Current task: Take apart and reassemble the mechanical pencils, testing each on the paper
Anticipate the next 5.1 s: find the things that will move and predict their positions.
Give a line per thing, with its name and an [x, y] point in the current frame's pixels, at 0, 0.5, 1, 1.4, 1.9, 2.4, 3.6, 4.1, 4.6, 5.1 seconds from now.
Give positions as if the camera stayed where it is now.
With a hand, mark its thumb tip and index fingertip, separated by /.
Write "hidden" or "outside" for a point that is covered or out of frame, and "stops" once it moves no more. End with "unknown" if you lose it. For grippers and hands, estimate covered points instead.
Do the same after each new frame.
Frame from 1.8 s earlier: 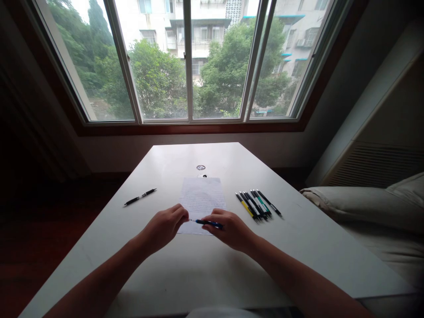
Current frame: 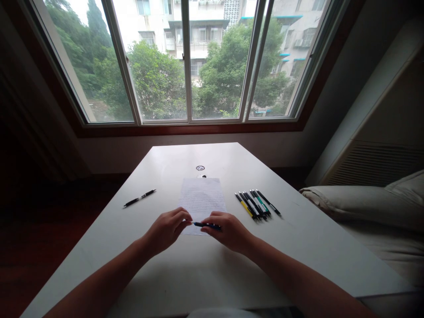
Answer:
blue mechanical pencil: [206, 225] [207, 224] [206, 226] [207, 224] [206, 225] [205, 225] [207, 216] [207, 217] [206, 221] [205, 221]
small metal pencil tip cone: [175, 210] [175, 210] [175, 210] hidden hidden hidden [174, 209] [178, 211] [183, 213] [186, 219]
left hand: [190, 223]/[191, 223] [190, 224]/[195, 222] [190, 225]/[194, 224] [191, 227]/[192, 216] [190, 225]/[190, 225] [189, 224]/[189, 225] [178, 212]/[178, 214] [176, 209]/[177, 211] [186, 215]/[182, 213] [190, 222]/[187, 220]
right hand: [204, 230]/[201, 226] [205, 229]/[202, 224] [205, 231]/[202, 225] [205, 229]/[201, 224] [205, 231]/[201, 226] [205, 230]/[201, 225] [210, 223]/[202, 214] [209, 224]/[202, 215] [207, 227]/[206, 222] [208, 227]/[205, 223]

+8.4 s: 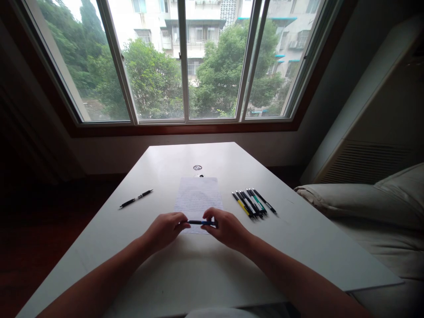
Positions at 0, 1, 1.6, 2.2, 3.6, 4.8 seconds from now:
blue mechanical pencil: [200, 223] [200, 220] [199, 221] [200, 223] [212, 227] [218, 217]
left hand: [188, 226]/[185, 227] [187, 221]/[186, 221] [188, 222]/[185, 222] [188, 224]/[185, 227] [192, 227]/[192, 229] [191, 232]/[194, 220]
right hand: [204, 228]/[203, 219] [202, 224]/[202, 224] [203, 225]/[201, 223] [202, 226]/[200, 225] [201, 233]/[195, 227] [204, 215]/[207, 226]

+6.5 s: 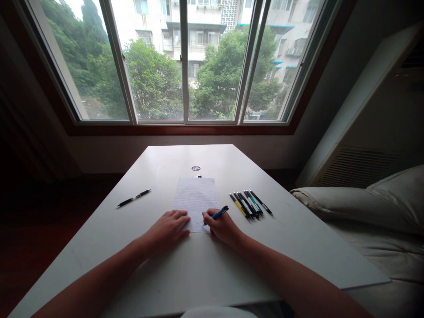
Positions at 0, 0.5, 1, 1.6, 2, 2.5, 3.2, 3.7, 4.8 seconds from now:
blue mechanical pencil: [217, 216] [218, 214] [218, 213] [219, 214] [220, 218] [220, 205] [236, 207] hidden [242, 209]
black mechanical pencil with silver band: [134, 199] [134, 199] [134, 199] [134, 199] [134, 199] [134, 199] [134, 199] [134, 199] [195, 230]
left hand: [188, 232]/[192, 219] [188, 232]/[192, 219] [188, 232]/[192, 219] [188, 232]/[194, 220] [189, 232]/[194, 220] [189, 232]/[194, 220] [189, 232]/[194, 220] [170, 205]/[174, 200] [189, 237]/[194, 235]
right hand: [203, 214]/[207, 225] [206, 212]/[210, 223] [207, 213]/[215, 221] [207, 214]/[214, 222] [208, 216]/[205, 212] [218, 202]/[212, 198] [230, 201]/[226, 198] [235, 200]/[233, 199] [195, 238]/[188, 233]

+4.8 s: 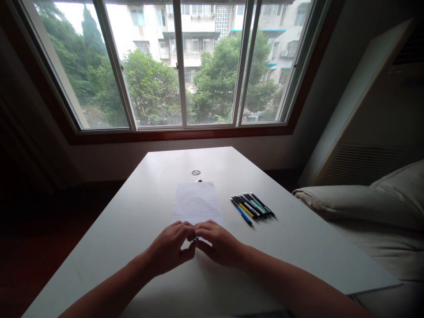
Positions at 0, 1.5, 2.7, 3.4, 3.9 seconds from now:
black mechanical pencil with silver band: [195, 238] [198, 225] [199, 228] [199, 223] [199, 223]
left hand: [190, 245]/[195, 242] [185, 225]/[180, 229] [186, 225]/[177, 244] [185, 224]/[181, 229] [185, 225]/[187, 219]
right hand: [196, 245]/[188, 241] [203, 226]/[209, 234] [202, 231]/[204, 229] [203, 227]/[200, 221] [203, 227]/[202, 224]

